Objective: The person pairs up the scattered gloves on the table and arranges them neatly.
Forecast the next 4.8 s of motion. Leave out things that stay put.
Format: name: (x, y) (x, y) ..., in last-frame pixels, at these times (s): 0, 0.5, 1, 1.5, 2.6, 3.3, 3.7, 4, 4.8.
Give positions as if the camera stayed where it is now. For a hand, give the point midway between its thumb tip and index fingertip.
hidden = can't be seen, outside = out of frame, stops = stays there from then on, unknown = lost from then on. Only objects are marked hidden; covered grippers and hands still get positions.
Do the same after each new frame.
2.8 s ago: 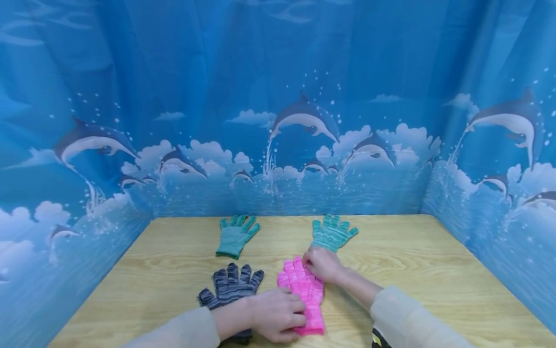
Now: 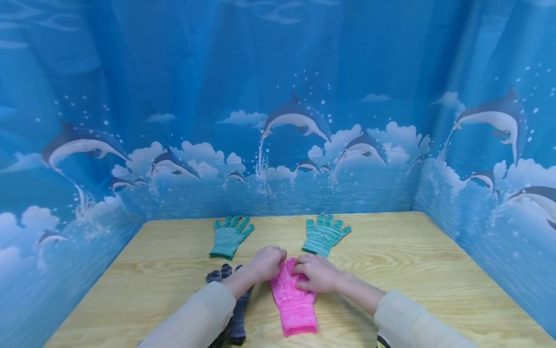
left hand: (279, 265) (283, 271) (283, 284) (289, 292) (289, 290) (290, 290) (289, 292) (290, 292) (291, 297)
right hand: (293, 281) (293, 281) (293, 280) (292, 261) (289, 257) (290, 268) (302, 265) stops

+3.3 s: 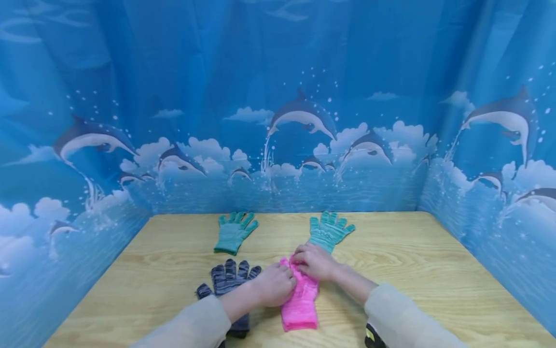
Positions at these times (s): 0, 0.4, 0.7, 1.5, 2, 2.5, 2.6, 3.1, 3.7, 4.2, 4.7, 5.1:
left hand: (293, 287) (292, 288) (293, 288) (294, 293) (294, 293) (297, 291) (301, 293) (305, 301) (303, 300) (289, 292) (280, 291) (276, 294)
right hand: (294, 265) (306, 262) (303, 261) (303, 260) (304, 270) (311, 263) (314, 264) (313, 276) (315, 273) (301, 278) (296, 286) (295, 286)

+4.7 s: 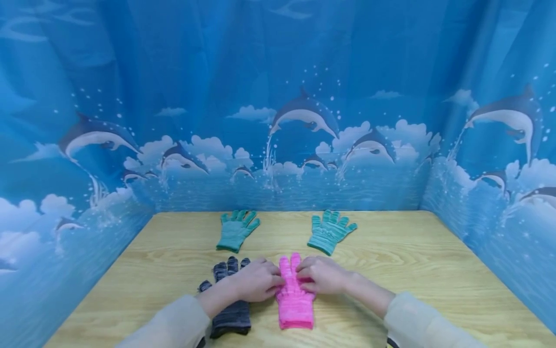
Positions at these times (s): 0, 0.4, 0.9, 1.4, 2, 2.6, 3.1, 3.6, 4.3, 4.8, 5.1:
left hand: (282, 288) (277, 292) (287, 300) (285, 302) (284, 303) (284, 303) (284, 303) (284, 302) (284, 303) (284, 303) (282, 294)

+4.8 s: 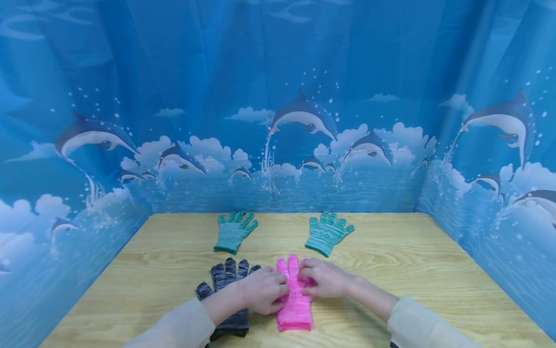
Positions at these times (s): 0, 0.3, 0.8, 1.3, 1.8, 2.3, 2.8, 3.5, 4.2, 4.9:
left hand: (282, 304) (280, 295) (273, 276) (275, 274) (276, 284) (275, 287) (286, 287) (283, 287) (286, 291) (290, 286)

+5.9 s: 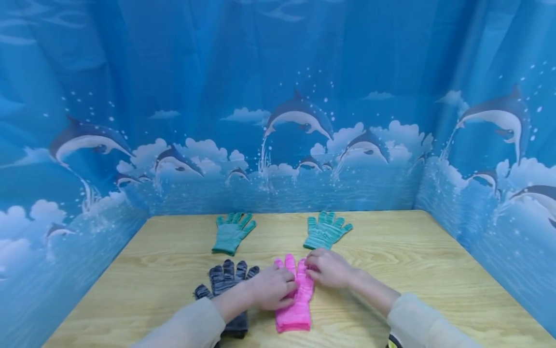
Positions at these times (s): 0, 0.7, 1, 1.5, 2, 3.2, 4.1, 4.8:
teal striped knit glove: (325, 233) (325, 233) (326, 233) (325, 233) (325, 234) (362, 231) (374, 243) (370, 250)
left hand: (295, 297) (293, 300) (294, 300) (294, 301) (294, 302) (294, 300) (265, 259) (223, 249)
right hand: (305, 270) (316, 245) (315, 243) (316, 249) (321, 248) (370, 218) (381, 229) (375, 236)

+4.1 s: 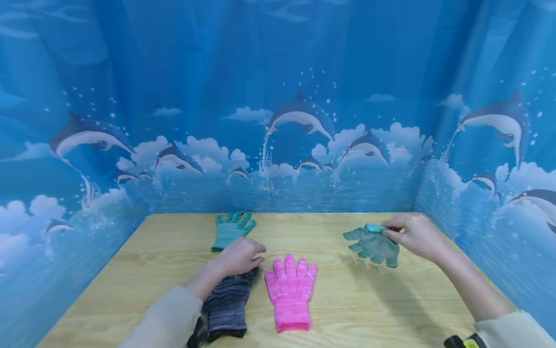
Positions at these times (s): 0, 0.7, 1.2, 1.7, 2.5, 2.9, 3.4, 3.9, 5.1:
teal striped knit glove: (374, 244) (371, 251) (371, 250) (374, 250) (374, 237) (363, 244) (357, 265) (357, 280) (360, 284)
teal knit glove: (231, 233) (233, 232) hidden hidden (248, 212) (260, 208) (269, 210) (279, 214) (319, 223)
left hand: (265, 258) (222, 248) unknown
right hand: (381, 230) (376, 237) (374, 238) (378, 237) (379, 227) (368, 236) (366, 273) (363, 300) (361, 306)

